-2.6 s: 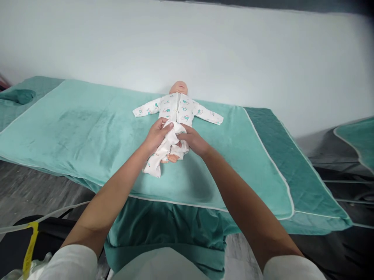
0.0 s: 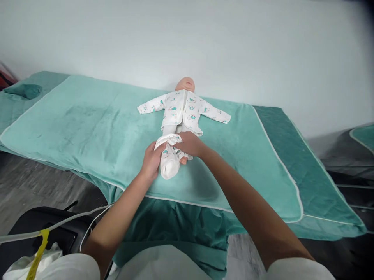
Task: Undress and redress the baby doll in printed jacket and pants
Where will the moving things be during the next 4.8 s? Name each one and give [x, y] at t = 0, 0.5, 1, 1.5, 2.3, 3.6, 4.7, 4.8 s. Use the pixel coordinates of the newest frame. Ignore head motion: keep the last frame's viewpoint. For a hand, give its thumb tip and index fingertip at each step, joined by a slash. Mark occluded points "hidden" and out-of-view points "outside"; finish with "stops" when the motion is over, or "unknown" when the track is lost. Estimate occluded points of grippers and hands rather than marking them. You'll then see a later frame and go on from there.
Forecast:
white printed baby pants: [170, 155] [174, 161] [174, 153] [179, 155] [174, 154] [172, 143] [176, 145] [176, 145]
left hand: [169, 143]/[166, 143] [166, 156]/[165, 158] [165, 142]/[163, 144] [171, 154]/[167, 152] [161, 146]/[158, 143] [164, 138]/[163, 141] [152, 111]/[152, 115] [144, 117]/[143, 117]
right hand: [171, 143]/[174, 144] [178, 149]/[177, 148] [178, 143]/[176, 139] [180, 144]/[179, 141] [178, 149]/[182, 148] [178, 140]/[181, 140] [218, 120]/[220, 124] [227, 129]/[231, 132]

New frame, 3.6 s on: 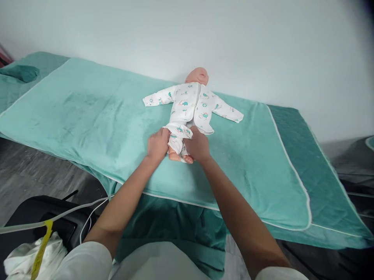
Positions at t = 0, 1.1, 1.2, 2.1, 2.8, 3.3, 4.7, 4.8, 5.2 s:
white printed baby pants: [178, 140] [182, 142] [182, 142] [183, 147] [183, 142] [181, 136] [188, 136] stops
left hand: [170, 134]/[168, 138] [158, 104]/[158, 108] [150, 110]/[148, 110] [172, 137]/[170, 138] [171, 129]/[168, 130] [172, 114]/[171, 116] [179, 127]/[183, 118] [179, 125]/[182, 119] [178, 119]/[179, 117]
right hand: [185, 137]/[189, 137] [231, 118]/[233, 123] [239, 128]/[243, 131] [202, 145]/[206, 147] [201, 130]/[202, 133] [199, 135]/[201, 133] [203, 129]/[207, 125] [204, 127]/[208, 124] [210, 125]/[211, 120]

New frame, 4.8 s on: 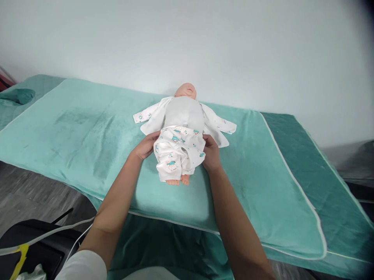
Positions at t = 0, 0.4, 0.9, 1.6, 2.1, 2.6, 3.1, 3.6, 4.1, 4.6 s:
white printed baby pants: [179, 152] [180, 152] [180, 149] [179, 147] [179, 145] [180, 144] [182, 144] [183, 144] [180, 143] [179, 141]
left hand: [167, 143]/[171, 135] [167, 135]/[168, 133] [165, 126]/[162, 126] [170, 121]/[166, 121] [169, 109]/[166, 114] [169, 123]/[166, 121] [171, 122]/[168, 124] [171, 115]/[169, 117] [165, 115]/[164, 115] [166, 104]/[165, 107]
right hand: [193, 143]/[198, 140] [200, 140]/[201, 135] [205, 131]/[202, 126] [196, 126]/[200, 127] [197, 113]/[199, 119] [195, 130]/[198, 127] [199, 123]/[203, 127] [199, 120]/[201, 120] [199, 117]/[199, 121] [199, 109]/[199, 113]

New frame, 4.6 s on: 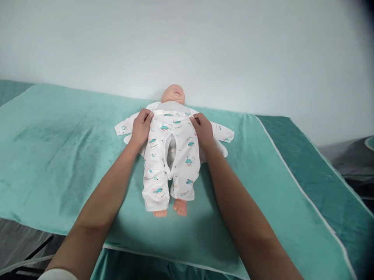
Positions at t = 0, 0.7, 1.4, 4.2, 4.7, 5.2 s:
left hand: [152, 114]/[152, 118] [158, 106]/[157, 110] [156, 115]/[163, 107] unknown
right hand: [191, 118]/[191, 123] [186, 110]/[186, 114] unknown

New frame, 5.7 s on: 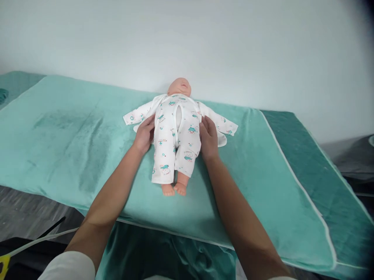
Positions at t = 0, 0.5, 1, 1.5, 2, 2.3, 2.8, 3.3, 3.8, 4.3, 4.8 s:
white printed baby pants: [176, 136] [176, 136] [177, 140] [178, 144] [178, 142] [179, 144] [179, 142] [176, 140] [176, 143] [181, 140] [180, 144]
left hand: [160, 123]/[160, 115] [155, 175]/[158, 168] [160, 183]/[162, 181] [173, 191]/[173, 186] [179, 185]/[182, 186] [174, 192]/[176, 191] [167, 192]/[163, 180] [163, 192]/[162, 188] [149, 160]/[153, 152] [167, 149]/[168, 140] [164, 144]/[163, 143]
right hand: [199, 124]/[203, 117] [188, 182]/[189, 174] [194, 186]/[195, 186] [195, 192]/[195, 195] [192, 188]/[190, 186] [191, 196]/[190, 199] [185, 198]/[181, 191] [168, 185]/[167, 185] [201, 163]/[195, 155] [187, 152]/[186, 141] [193, 156]/[189, 154]

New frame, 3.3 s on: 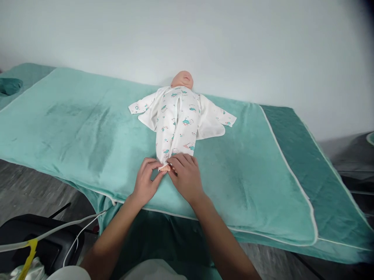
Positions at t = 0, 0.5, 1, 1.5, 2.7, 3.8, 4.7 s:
white printed baby pants: [177, 124] [177, 130] [181, 128] [180, 129] stops
left hand: [164, 170]/[163, 166] [152, 145]/[156, 138] [168, 137]/[170, 129] [166, 132]/[165, 131] [144, 119]/[140, 117] [154, 111]/[151, 114] [169, 105]/[170, 114]
right hand: [169, 165]/[167, 165] [200, 148]/[194, 142] [188, 140]/[187, 130] [192, 144]/[189, 142] [213, 127]/[216, 129] [171, 100]/[167, 97] [185, 93]/[192, 95]

